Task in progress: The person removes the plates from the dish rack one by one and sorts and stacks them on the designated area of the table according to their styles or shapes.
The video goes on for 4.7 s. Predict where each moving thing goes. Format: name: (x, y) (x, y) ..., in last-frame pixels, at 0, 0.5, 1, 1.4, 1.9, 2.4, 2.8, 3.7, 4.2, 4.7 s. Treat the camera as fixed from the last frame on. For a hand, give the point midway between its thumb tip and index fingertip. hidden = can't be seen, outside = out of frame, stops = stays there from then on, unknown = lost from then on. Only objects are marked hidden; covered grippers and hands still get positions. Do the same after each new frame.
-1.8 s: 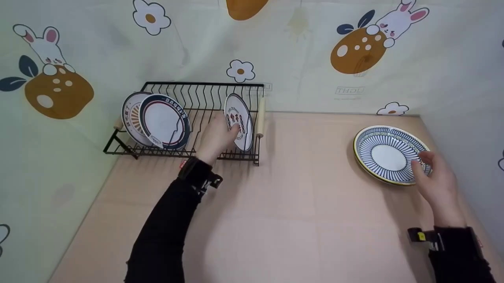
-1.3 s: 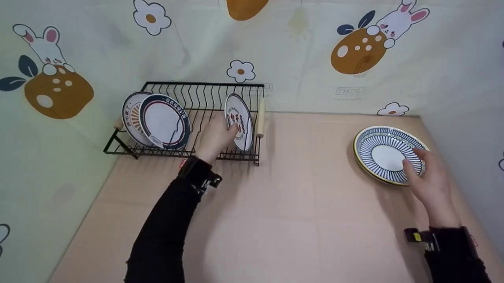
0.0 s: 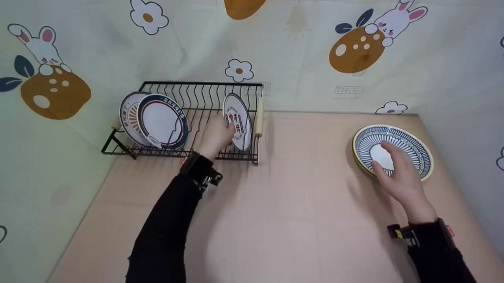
white plate with red Chinese characters: (237, 123) (237, 122) (237, 122) (236, 119) (232, 110) (228, 100) (227, 94) (243, 96) (257, 105) (273, 117)
left hand: (228, 127) (226, 130) (227, 130) (226, 127) (221, 122) (216, 111) (213, 109) (223, 110) (237, 120) (250, 130)
right hand: (374, 155) (361, 153) (348, 151) (339, 150) unknown

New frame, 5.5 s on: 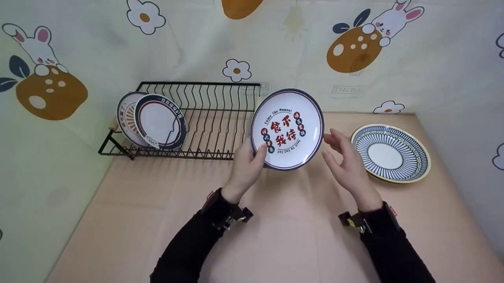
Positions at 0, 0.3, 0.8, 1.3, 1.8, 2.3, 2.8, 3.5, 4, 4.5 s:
white plate with red Chinese characters: (287, 130) (294, 133) (301, 138) (302, 139) (304, 138) (306, 138) (313, 135) (317, 136) (316, 137) (314, 140)
left hand: (263, 141) (268, 143) (274, 146) (275, 147) (278, 145) (279, 149) (271, 149) (258, 143) (247, 140) (239, 136)
right hand: (324, 143) (324, 142) (327, 143) (329, 144) (329, 145) (333, 144) (342, 143) stops

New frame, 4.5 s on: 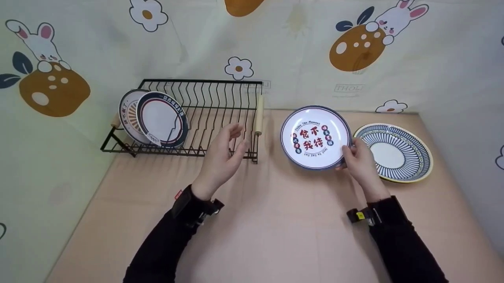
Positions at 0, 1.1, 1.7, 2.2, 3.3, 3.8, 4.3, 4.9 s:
white plate with red Chinese characters: (316, 138) (314, 143) (312, 146) (310, 149) (309, 152) stops
left hand: (241, 134) (228, 132) (227, 132) (227, 132) (223, 133) (219, 133) (211, 132) (200, 129)
right hand: (342, 145) (340, 148) (336, 151) (334, 153) (332, 158) (331, 161) (340, 155) (343, 150)

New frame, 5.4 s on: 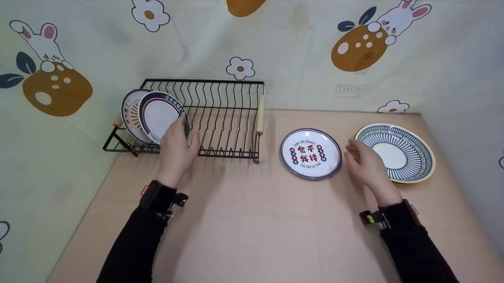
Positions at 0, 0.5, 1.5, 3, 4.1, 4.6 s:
left hand: (187, 126) (164, 121) (143, 118) (137, 124) (141, 129) (141, 128)
right hand: (346, 149) (347, 146) (355, 148) (366, 146) (361, 147) (359, 147)

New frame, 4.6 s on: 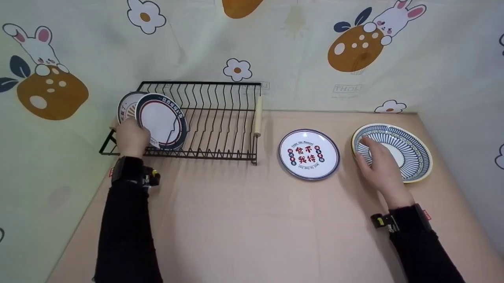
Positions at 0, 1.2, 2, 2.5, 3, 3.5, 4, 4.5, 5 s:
plate with dark teal rim and red ring: (161, 121) (150, 101) (156, 92) (161, 90) (170, 91) (182, 91) (197, 93) (220, 98) (238, 106)
left hand: (138, 131) (128, 115) (132, 108) (138, 106) (146, 110) (157, 113) (172, 115) (192, 117) (210, 123)
right hand: (357, 147) (354, 147) (351, 146) (349, 145) (346, 144) (342, 144) (338, 144) (334, 144) (331, 145)

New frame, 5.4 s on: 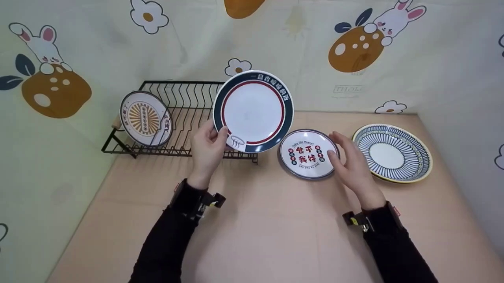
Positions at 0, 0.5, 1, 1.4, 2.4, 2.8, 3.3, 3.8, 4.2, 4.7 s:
plate with dark teal rim and red ring: (254, 112) (269, 122) (282, 132) (289, 137) (298, 139) (306, 136) (312, 136) (317, 136) stops
left hand: (224, 127) (238, 134) (249, 141) (255, 145) (263, 149) (255, 145) (236, 138) (224, 135) (218, 135) (210, 135)
right hand: (328, 144) (324, 144) (320, 144) (317, 146) (326, 148) (333, 146) (338, 146) (343, 146) stops

